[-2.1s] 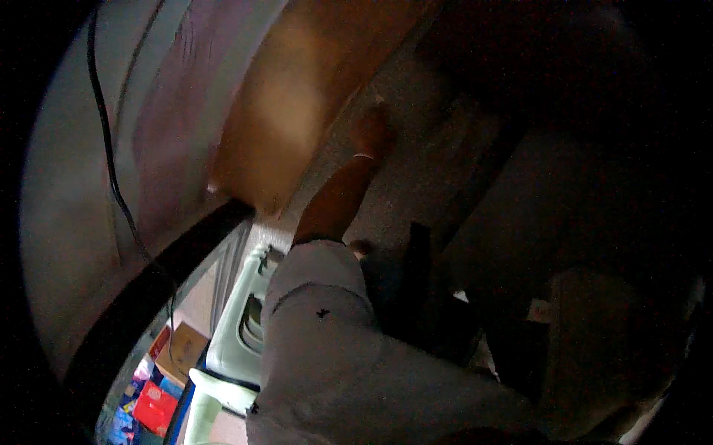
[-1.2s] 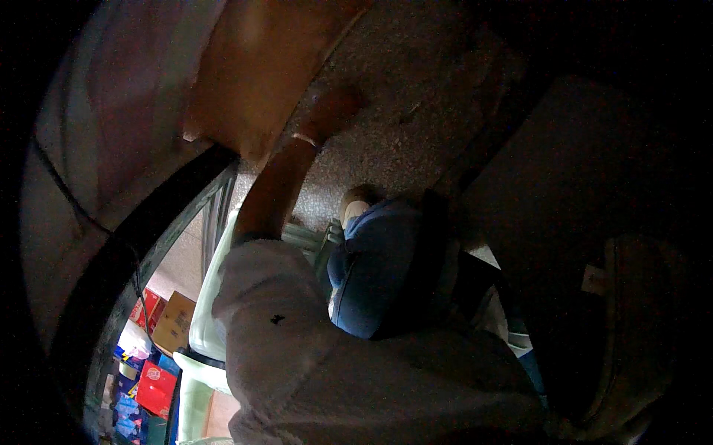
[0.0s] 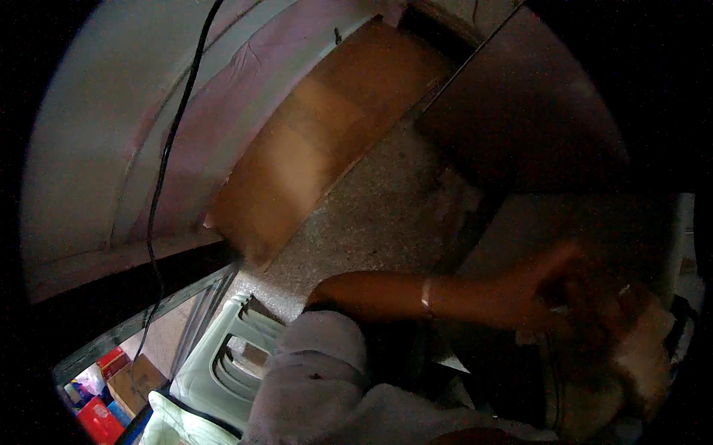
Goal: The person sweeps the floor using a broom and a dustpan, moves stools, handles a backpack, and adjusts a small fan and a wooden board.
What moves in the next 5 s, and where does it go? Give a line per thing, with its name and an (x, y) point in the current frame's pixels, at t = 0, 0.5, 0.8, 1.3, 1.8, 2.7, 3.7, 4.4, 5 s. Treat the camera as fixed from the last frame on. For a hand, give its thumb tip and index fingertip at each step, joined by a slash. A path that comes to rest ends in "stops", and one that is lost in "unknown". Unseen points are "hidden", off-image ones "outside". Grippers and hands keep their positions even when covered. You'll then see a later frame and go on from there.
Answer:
thin wooden board, brown and white sides: (317, 133) (317, 133) (317, 133) (317, 133) (317, 133) (317, 133) (323, 119) (319, 144) (312, 133)
small thin metal tool: (338, 36) (338, 36) (338, 36) (324, 44) (392, 47) hidden (694, 251) (408, 160) (425, 300)
left hand: (563, 322)/(592, 269) (260, 246)/(247, 238) (306, 132)/(304, 127) (337, 62)/(328, 54) (398, 133)/(397, 127) (649, 280)/(649, 212) (271, 246)/(261, 239) (281, 265)/(271, 258) (280, 286)/(267, 273)

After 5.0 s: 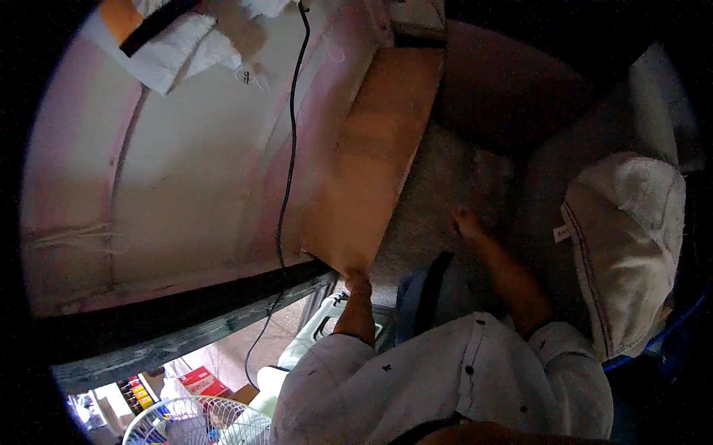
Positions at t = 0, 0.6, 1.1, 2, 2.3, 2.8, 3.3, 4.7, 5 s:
thin wooden board, brown and white sides: (373, 156) (379, 148) (376, 169) (344, 150) (351, 154) (379, 165) (422, 220) (411, 371) (407, 415)
small thin metal tool: (456, 222) hidden hidden (403, 219) (406, 219) (444, 258) (585, 421) hidden hidden
left hand: (374, 279)/(362, 271) (387, 291)/(381, 283) (368, 259)/(370, 251) (308, 208)/(295, 210) (330, 204)/(314, 203) (356, 217)/(350, 221) (405, 361)/(397, 354) outside outside
right hand: (454, 207)/(452, 222) (442, 206)/(442, 195) (408, 197)/(407, 173) (399, 227)/(390, 215) (403, 225)/(398, 219) (436, 269)/(436, 275) (589, 419)/(585, 423) unknown

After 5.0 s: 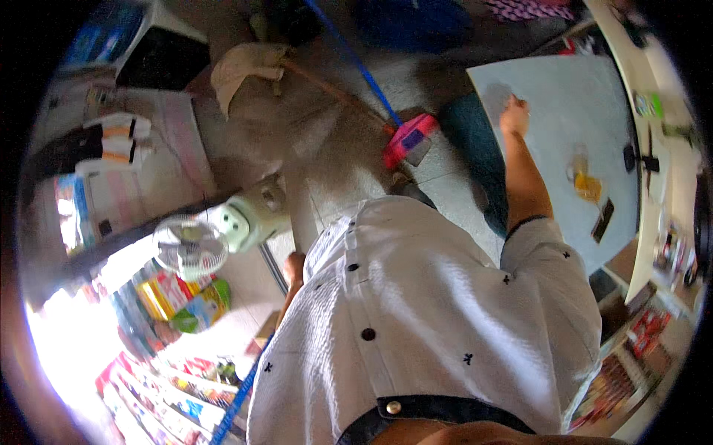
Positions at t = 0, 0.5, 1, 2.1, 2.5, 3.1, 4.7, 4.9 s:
thin wooden board, brown and white sides: (299, 217) (316, 221) (310, 217) (267, 186) (276, 211) (299, 279) (282, 250) (279, 251)
broom with blue handle and pink head: (362, 69) (362, 69) (362, 69) (380, 62) (401, 82) (369, 94) (265, 133) (268, 128)
left hand: (301, 254)/(300, 258) (318, 267)/(315, 272) (330, 289)/(332, 289) (257, 232)/(257, 234) (279, 259)/(281, 260) (317, 323)/(319, 320) (295, 296)/(299, 297) (290, 297)/(294, 297)
right hand: (507, 103)/(510, 97) (450, 74)/(452, 57) (327, 127)/(321, 124) (355, 51)/(355, 50) (386, 88)/(389, 85) (360, 112)/(364, 103) (273, 130)/(262, 127) (280, 127)/(270, 123)

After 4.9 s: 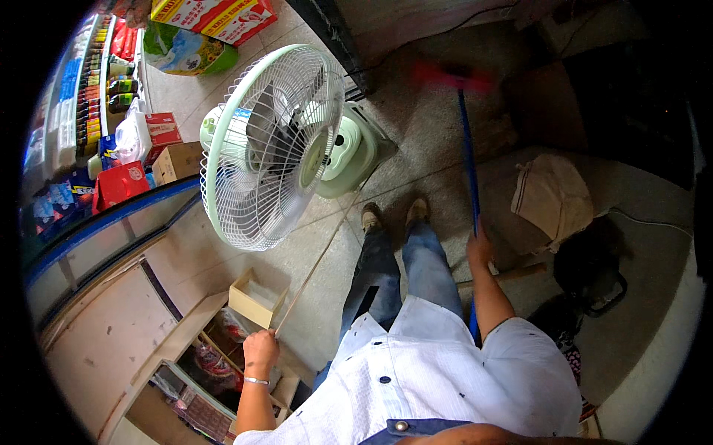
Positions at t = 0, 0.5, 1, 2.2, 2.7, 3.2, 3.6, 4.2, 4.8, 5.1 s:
thin wooden board, brown and white sides: (312, 273) (301, 274) (292, 279) (335, 253) (351, 281) (362, 250) (404, 184) (400, 191) (403, 188) (404, 186)
broom with blue handle and pink head: (471, 178) (429, 148) (475, 216) (535, 108) (569, 112) (541, 97) (563, 103) (570, 103) (564, 114) (531, 128)
left hand: (272, 338)/(273, 338) (262, 337)/(261, 337) (253, 329)/(254, 332) (293, 341)/(293, 345) (315, 377)/(311, 376) (318, 330)/(319, 330) (363, 270)/(361, 270) stops
right hand: (475, 234)/(483, 217) (443, 184)/(447, 173) (509, 270)/(512, 246) (567, 158)/(556, 138) (583, 144)/(580, 122) (544, 124)/(542, 112) (587, 146)/(580, 123) (584, 134)/(581, 117) (571, 137)/(570, 116) (536, 161)/(538, 135)

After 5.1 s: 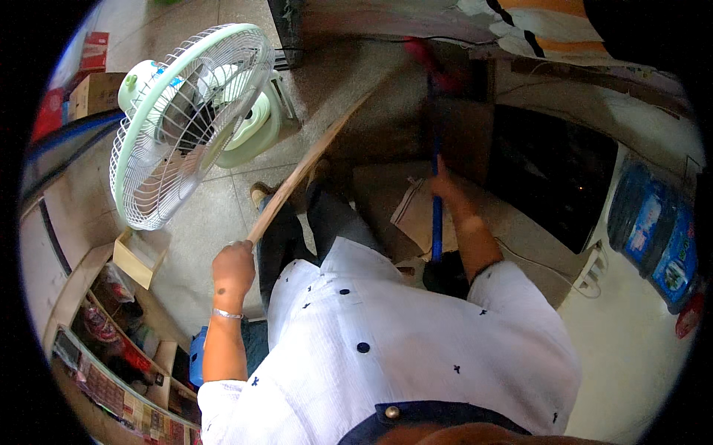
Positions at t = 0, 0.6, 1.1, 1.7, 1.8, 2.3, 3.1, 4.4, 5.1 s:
thin wooden board, brown and white sides: (295, 178) (289, 191) (265, 219) (276, 199) (274, 199) (270, 195) (228, 231) (186, 257) (187, 255)
broom with blue handle and pink head: (436, 150) (424, 131) (442, 178) (444, 138) (444, 148) (456, 151) (349, 250) (341, 266) (304, 301)
left hand: (247, 256)/(246, 254) (246, 261)/(248, 260) (230, 305)/(230, 305) (234, 299)/(231, 291) (233, 295)/(231, 288) (223, 288)/(220, 283) (187, 288)/(186, 285) (150, 301)/(148, 297) (147, 292)/(147, 287)
right hand: (430, 178)/(440, 155) (431, 169)/(434, 144) (469, 234)/(471, 203) (437, 146)/(445, 137) (438, 171)/(448, 151) (458, 179)/(466, 153) (351, 281)/(359, 252) (332, 292)/(351, 269) (303, 344)/(318, 319)

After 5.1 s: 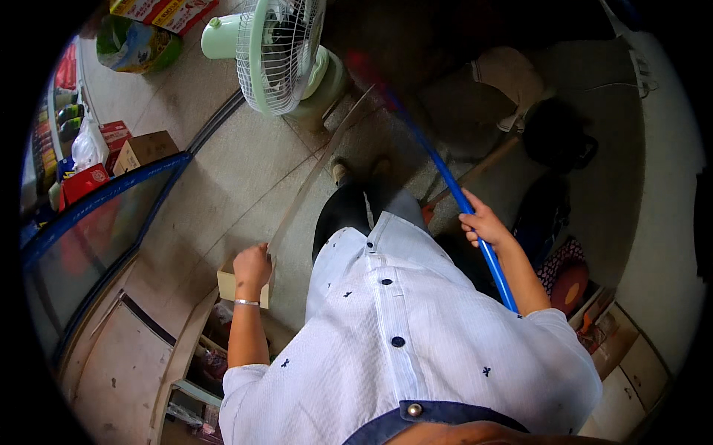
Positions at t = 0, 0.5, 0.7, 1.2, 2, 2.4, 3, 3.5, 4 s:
thin wooden board, brown and white sides: (303, 195) (303, 194) (304, 192) (316, 196) (334, 190) (328, 178) (312, 206) (308, 204) (291, 225)
broom with blue handle and pink head: (443, 172) (432, 180) (450, 164) (416, 105) (453, 179) (446, 168) (413, 235) (421, 235) (418, 259)
left hand: (265, 255)/(264, 250) (266, 246)/(266, 246) (269, 242)/(267, 245) (284, 259)/(283, 252) (300, 259)/(296, 256) (287, 252)/(284, 249) (274, 269)/(271, 268) (265, 273)/(262, 266) (252, 316)/(252, 313)
right hand: (462, 218)/(464, 191) (450, 227)/(452, 205) (467, 213)/(471, 189) (429, 135)/(424, 117) (487, 223)/(482, 207) (467, 212)/(458, 181) (420, 276)/(427, 253) (422, 262)/(427, 237) (430, 297)/(431, 273)

